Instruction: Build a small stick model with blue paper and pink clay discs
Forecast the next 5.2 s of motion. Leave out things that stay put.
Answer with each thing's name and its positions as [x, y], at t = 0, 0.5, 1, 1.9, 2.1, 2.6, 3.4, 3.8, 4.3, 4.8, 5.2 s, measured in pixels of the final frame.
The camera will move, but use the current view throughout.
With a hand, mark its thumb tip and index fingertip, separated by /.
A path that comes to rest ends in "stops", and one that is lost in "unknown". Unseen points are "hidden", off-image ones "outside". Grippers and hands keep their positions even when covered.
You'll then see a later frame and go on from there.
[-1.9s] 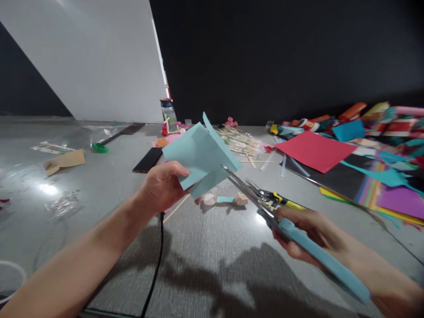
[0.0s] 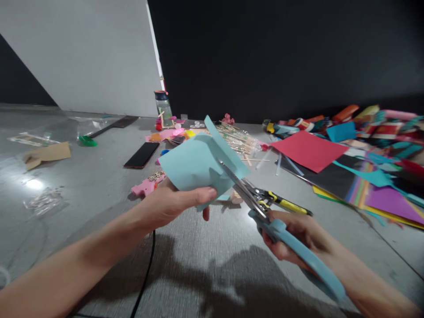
blue-handled scissors: [272, 224] [269, 221] [282, 199] [294, 180] stops
light blue paper sheet: [203, 164] [203, 161] [227, 156] [252, 150] stops
small light blue paper strip: hidden hidden [213, 184] [224, 198] [225, 199] [238, 219] [254, 201] [251, 208] [251, 219] [250, 231] [249, 236]
short wooden stick: hidden hidden hidden hidden hidden hidden [242, 218] [239, 209] [240, 215] [242, 220] [241, 223]
yellow and black pliers: [272, 199] [272, 199] [272, 199] [273, 205] [270, 189] [270, 181] stops
left hand: [217, 190]/[218, 183] [219, 195]/[218, 187] [219, 189]/[210, 191] [228, 197]/[214, 206] [229, 196]/[215, 204] [241, 221]/[228, 228] [241, 213]/[241, 205] [237, 209]/[240, 199] [239, 214]/[244, 217] [240, 220]/[247, 221] [241, 224]/[244, 233]

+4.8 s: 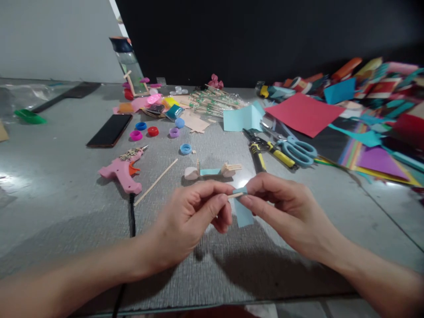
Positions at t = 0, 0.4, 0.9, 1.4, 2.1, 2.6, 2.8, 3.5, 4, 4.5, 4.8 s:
blue-handled scissors: [291, 145] [291, 145] [291, 145] [291, 145] [291, 145] [291, 145] [291, 145] [291, 145] [291, 145] [288, 129] [293, 136]
small light blue paper strip: [242, 208] [241, 213] [235, 203] [235, 195] [237, 205] [235, 201] [235, 200] [220, 150] [212, 110] [213, 116] [217, 116]
short wooden stick: [233, 196] [232, 199] [223, 185] [227, 193] [221, 202] [219, 197] [220, 196] hidden hidden hidden hidden
left hand: [230, 196]/[239, 197] [232, 200]/[235, 210] [230, 186]/[227, 193] [229, 193]/[232, 202] [235, 205]/[230, 212] [232, 200]/[231, 207] [230, 199]/[229, 207] [218, 147]/[213, 160] [206, 115]/[199, 119] [216, 117]/[209, 125] [217, 117]/[210, 125]
right hand: [241, 197]/[247, 207] [261, 171]/[262, 183] [256, 181]/[249, 171] [240, 201]/[247, 211] [236, 204]/[247, 212] [237, 196]/[242, 208] [235, 195]/[242, 208] [263, 150]/[265, 158] [277, 151]/[281, 144] [274, 152]/[280, 150] [287, 151]/[292, 146]

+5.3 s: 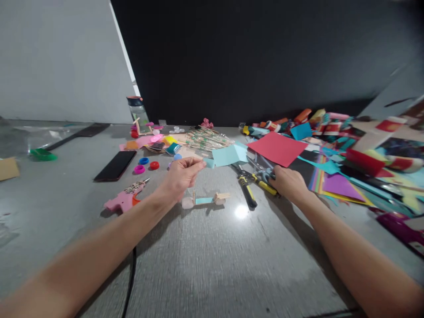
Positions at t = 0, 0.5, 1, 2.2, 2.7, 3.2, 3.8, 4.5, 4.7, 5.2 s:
blue-handled scissors: [266, 171] [271, 168] [232, 185] [236, 194] [249, 186] [273, 179] stops
small light blue paper strip: [210, 163] [209, 156] [200, 150] [205, 153] [209, 156] [245, 203] [252, 204] [245, 205] stops
left hand: [211, 163]/[205, 168] [209, 157]/[202, 163] [201, 148]/[191, 158] [208, 155]/[199, 165] [210, 159]/[203, 167] [244, 205]/[235, 210] [237, 219]/[233, 234] [242, 203]/[243, 204] [242, 202]/[242, 209] [243, 208]/[244, 215]
right hand: [267, 178]/[273, 175] [272, 170]/[274, 161] [276, 221]/[243, 191] [246, 210]/[244, 206] [252, 194]/[252, 185] [277, 181]/[277, 184] [253, 204]/[266, 213] [247, 206]/[251, 212] [247, 208]/[251, 213] [245, 210]/[251, 213]

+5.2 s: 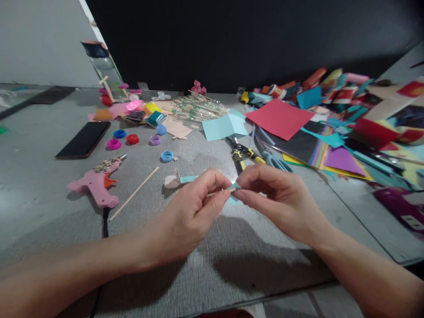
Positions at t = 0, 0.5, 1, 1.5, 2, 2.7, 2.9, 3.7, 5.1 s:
small light blue paper strip: [235, 186] [232, 188] [232, 188] [233, 189] [234, 190] [234, 191] [234, 190] [236, 196] [230, 178]
short wooden stick: [229, 189] [221, 192] [225, 189] [231, 187] [230, 184] [230, 185] [230, 185] [232, 188] [223, 175]
left hand: [231, 191]/[232, 199] [228, 190]/[229, 197] [233, 176]/[222, 200] [235, 188]/[232, 200] [231, 183]/[235, 197] [233, 186]/[234, 200] [231, 187]/[233, 198] [232, 185]/[235, 201] [224, 174]/[223, 184]
right hand: [233, 193]/[240, 197] [229, 192]/[237, 199] [235, 189]/[242, 198] [233, 188]/[239, 195] [235, 185]/[240, 193] [235, 185]/[240, 191] [236, 182]/[239, 190] [234, 188]/[240, 193] [263, 162]/[269, 159]

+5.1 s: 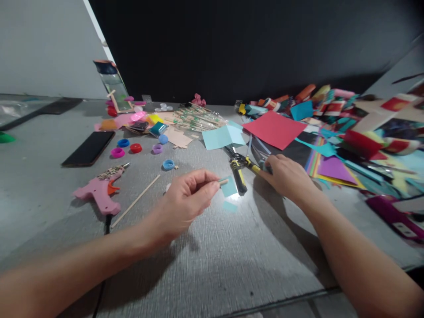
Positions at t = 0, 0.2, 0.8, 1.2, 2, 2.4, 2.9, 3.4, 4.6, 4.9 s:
blue-handled scissors: [265, 160] [265, 161] [273, 167] [277, 169] [245, 188] [243, 186] [258, 163] [266, 168] stops
small light blue paper strip: [229, 185] [226, 182] [220, 173] [197, 145] [192, 146] [193, 146] [196, 149] [219, 177] [233, 206] [233, 204]
short wooden stick: [222, 183] [219, 178] [212, 168] [187, 142] [185, 141] [186, 141] [188, 143] [213, 171] hidden hidden
left hand: [223, 182]/[222, 191] [219, 178]/[218, 185] [209, 170]/[209, 176] [186, 146]/[187, 149] [182, 145]/[186, 147] [182, 144]/[186, 147] [185, 147]/[189, 152] [211, 173]/[218, 179] [232, 193]/[222, 213] [231, 199]/[228, 214]
right hand: [260, 171]/[265, 168] [263, 170]/[269, 170] [277, 169]/[282, 174] [283, 201]/[263, 185] [242, 212]/[245, 205] [241, 209]/[245, 204] [254, 169]/[261, 173] [264, 162]/[266, 167] [239, 205]/[238, 211] [236, 208]/[237, 207]

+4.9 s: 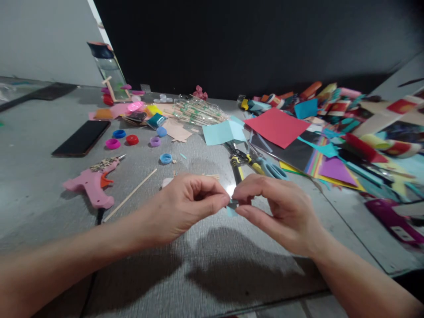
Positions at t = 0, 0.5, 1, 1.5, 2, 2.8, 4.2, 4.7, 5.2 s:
small light blue paper strip: [233, 203] [231, 203] [230, 204] [231, 206] [231, 203] [234, 205] [229, 191] stops
short wooden stick: hidden [219, 203] [218, 202] [219, 204] hidden hidden hidden [207, 196] [211, 195]
left hand: [231, 197]/[227, 213] [228, 205]/[227, 215] [224, 208]/[222, 219] [229, 208]/[227, 218] [231, 198]/[224, 214] [233, 199]/[226, 216] [227, 192]/[223, 205] stops
right hand: [235, 207]/[237, 207] [232, 205]/[240, 211] [232, 206]/[239, 215] [234, 208]/[241, 217] [231, 203]/[240, 214] [231, 199]/[244, 215] [232, 200]/[238, 211] [231, 195]/[240, 202] [232, 191]/[241, 205]

